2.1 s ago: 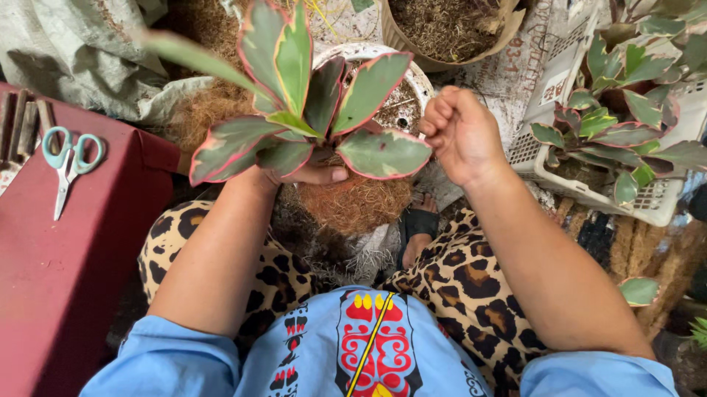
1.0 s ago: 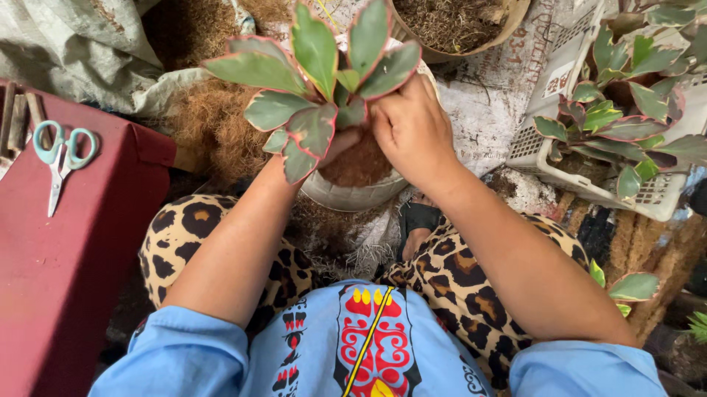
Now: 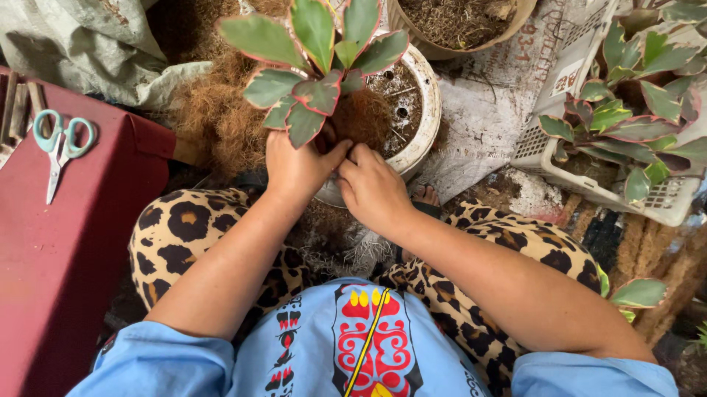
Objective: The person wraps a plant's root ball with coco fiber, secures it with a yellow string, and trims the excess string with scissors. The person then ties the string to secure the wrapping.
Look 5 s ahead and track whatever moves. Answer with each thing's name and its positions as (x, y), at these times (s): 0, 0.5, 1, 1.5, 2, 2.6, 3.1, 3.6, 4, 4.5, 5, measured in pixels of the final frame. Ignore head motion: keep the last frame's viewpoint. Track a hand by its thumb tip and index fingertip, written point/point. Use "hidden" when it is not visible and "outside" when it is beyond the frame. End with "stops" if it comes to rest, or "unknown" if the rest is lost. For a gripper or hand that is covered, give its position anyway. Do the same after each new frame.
variegated plant with coco fiber root ball: (326, 88) (325, 74) (325, 66) (327, 74) (290, 82) (294, 89) (341, 92) (344, 88) (358, 82) (359, 78) (360, 74)
left hand: (347, 144)/(328, 137) (320, 123)/(316, 120) (340, 115)/(317, 73) (348, 103)/(335, 50) (294, 76)/(296, 81) (300, 107)/(305, 98) (352, 114)/(344, 80) (357, 114)/(339, 74) (339, 120)/(338, 104) (351, 128)/(350, 122) (356, 118)/(355, 116)
right hand: (342, 183)/(343, 172) (335, 183)/(334, 168) (348, 200)/(342, 206) (334, 209)/(328, 215) (346, 197)/(341, 206) (411, 115)/(409, 113) (388, 99)/(388, 93) (366, 122)/(369, 117) (364, 115)/(361, 109) (369, 117)/(370, 111) (378, 130)/(379, 123)

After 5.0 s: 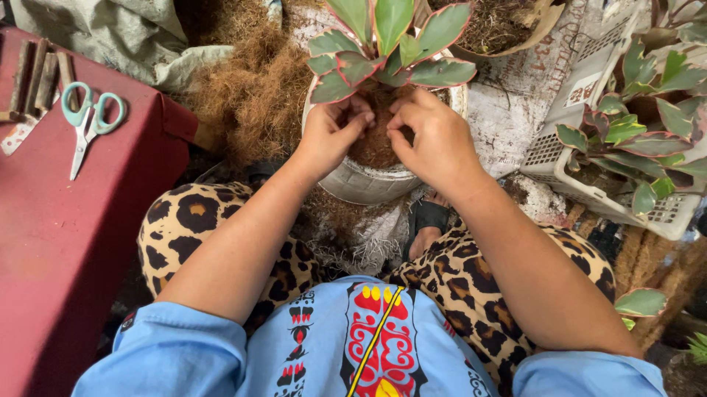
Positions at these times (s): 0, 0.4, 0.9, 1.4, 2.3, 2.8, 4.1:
variegated plant with coco fiber root ball: (380, 73) (375, 69) (375, 69) (429, 57) (443, 65) (427, 70) (403, 88)
scissors with light blue handles: (85, 130) (85, 130) (85, 130) (85, 130) (89, 90) (413, 199) (402, 192)
left hand: (370, 118)/(370, 116) (371, 127)/(375, 128) (378, 126)/(379, 123) (341, 126)/(333, 126) (424, 125)/(425, 120) (402, 122)/(404, 121) (378, 150)/(377, 132)
right hand: (395, 133)/(396, 126) (386, 147)/(388, 140) (383, 153)/(388, 147) (269, 144)/(259, 131) (193, 111)/(166, 74) (408, 212)/(402, 191) (398, 209)/(382, 191)

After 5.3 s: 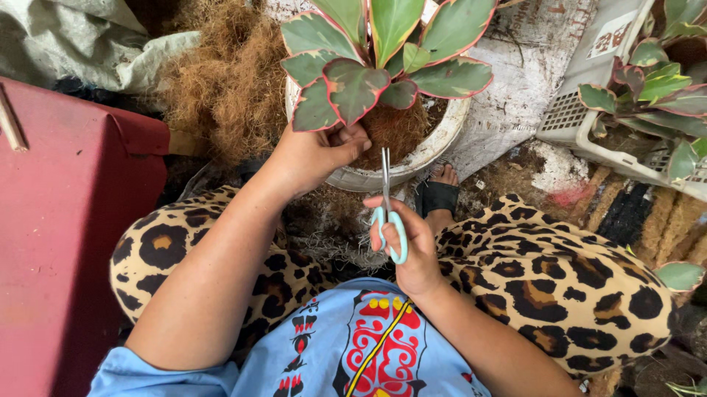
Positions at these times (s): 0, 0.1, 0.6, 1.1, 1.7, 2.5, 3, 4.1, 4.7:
scissors with light blue handles: (387, 210) (379, 214) (375, 203) (469, 141) (436, 111) (452, 114) (452, 114) hidden hidden
thin thread: hidden hidden hidden hidden hidden (385, 123) (370, 133) (372, 131) (367, 138)
left hand: (361, 150)/(359, 134) (361, 150)/(359, 134) (361, 150)/(359, 132) (363, 143)/(360, 124) (361, 140)/(360, 133) (354, 141)/(360, 122) (354, 136)/(356, 132) (361, 136)/(355, 130) (359, 140)/(350, 140)
right hand: (386, 227)/(368, 205) (378, 230)/(362, 210) (372, 216)/(358, 201) (450, 150)/(467, 128) (438, 106)/(448, 100) (407, 119)/(410, 121) (385, 134)/(394, 138) (387, 131)/(390, 130) (376, 136)/(380, 135)

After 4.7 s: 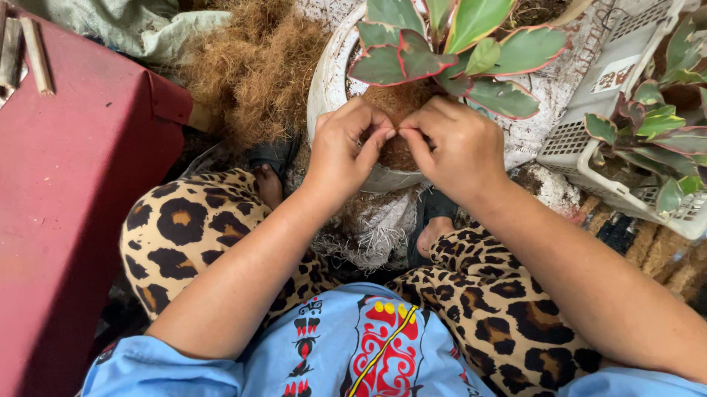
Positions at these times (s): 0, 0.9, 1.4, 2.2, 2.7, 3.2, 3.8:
thin thread: (397, 131) (403, 130) (403, 132) (401, 131) (407, 131) (406, 131) (413, 132)
left hand: (388, 132)/(380, 131) (396, 135)/(393, 130) (398, 139)/(393, 131) (401, 137)/(396, 132) (400, 135)/(395, 131) (401, 136)/(396, 130) (398, 139)/(394, 139)
right hand: (406, 130)/(411, 130) (411, 131)/(413, 126) (412, 133)/(412, 128) (410, 131)/(414, 126) (420, 131)/(419, 128) (421, 130)/(420, 125) (431, 133)/(438, 127)

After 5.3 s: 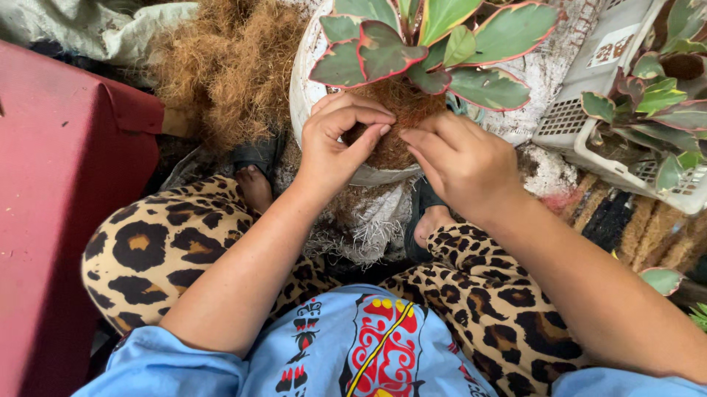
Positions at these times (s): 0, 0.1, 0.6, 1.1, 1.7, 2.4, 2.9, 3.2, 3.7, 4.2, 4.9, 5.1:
thin thread: (395, 128) (394, 127) (395, 124) (413, 130) (419, 135) (402, 133) (398, 132) (393, 133) (392, 134) (395, 128) (402, 130) (401, 133)
left hand: (385, 128)/(386, 122) (384, 128)/(385, 121) (385, 128)/(385, 122) (393, 135)/(389, 131) (396, 140)/(394, 139) (397, 139)/(390, 134) (387, 132)/(380, 129) (386, 137)/(380, 132) (386, 138)/(380, 134) (380, 129)/(380, 118) (392, 137)/(392, 118) (394, 135)/(392, 123)
right hand: (413, 150)/(410, 135) (407, 146)/(405, 133) (407, 140)/(408, 132) (436, 140)/(435, 129) (437, 135)/(444, 133) (409, 135)/(412, 129) (414, 135)/(416, 129) (407, 140)/(406, 136) (403, 141)/(404, 136) (408, 129)/(412, 128) (410, 131)/(416, 131) (410, 136)/(417, 136)

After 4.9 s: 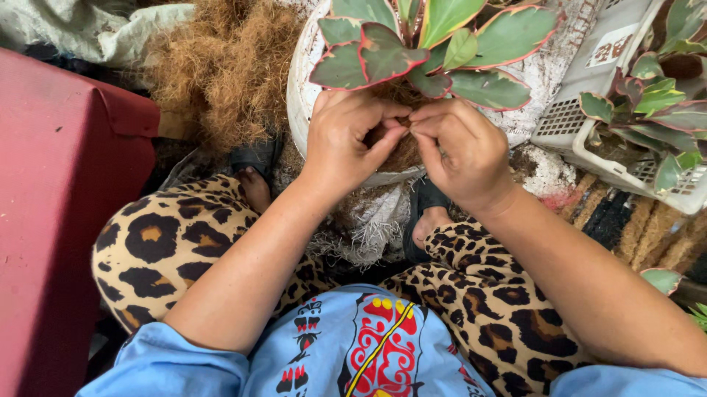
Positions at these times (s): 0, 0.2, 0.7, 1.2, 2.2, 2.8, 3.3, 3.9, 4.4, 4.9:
variegated plant with coco fiber root ball: (411, 62) (411, 62) (411, 62) (411, 62) (411, 62) (411, 62) (411, 62) (411, 62) (424, 70) (415, 62)
left hand: (399, 132)/(400, 114) (401, 131)/(400, 119) (405, 130)/(393, 134) (401, 132)/(392, 130) (399, 133)/(394, 127) (401, 135)/(396, 129) (414, 152)/(400, 141) (391, 139)/(386, 134) (396, 143)/(394, 140) (387, 137)/(393, 129)
right hand: (417, 127)/(424, 126) (416, 132)/(424, 131) (420, 138)/(427, 138) (428, 137)/(435, 138) (416, 130)/(427, 131) (419, 136)/(418, 134) (424, 129)/(423, 131) (426, 128)/(432, 123) (426, 129)/(430, 105) (432, 124)/(434, 118)

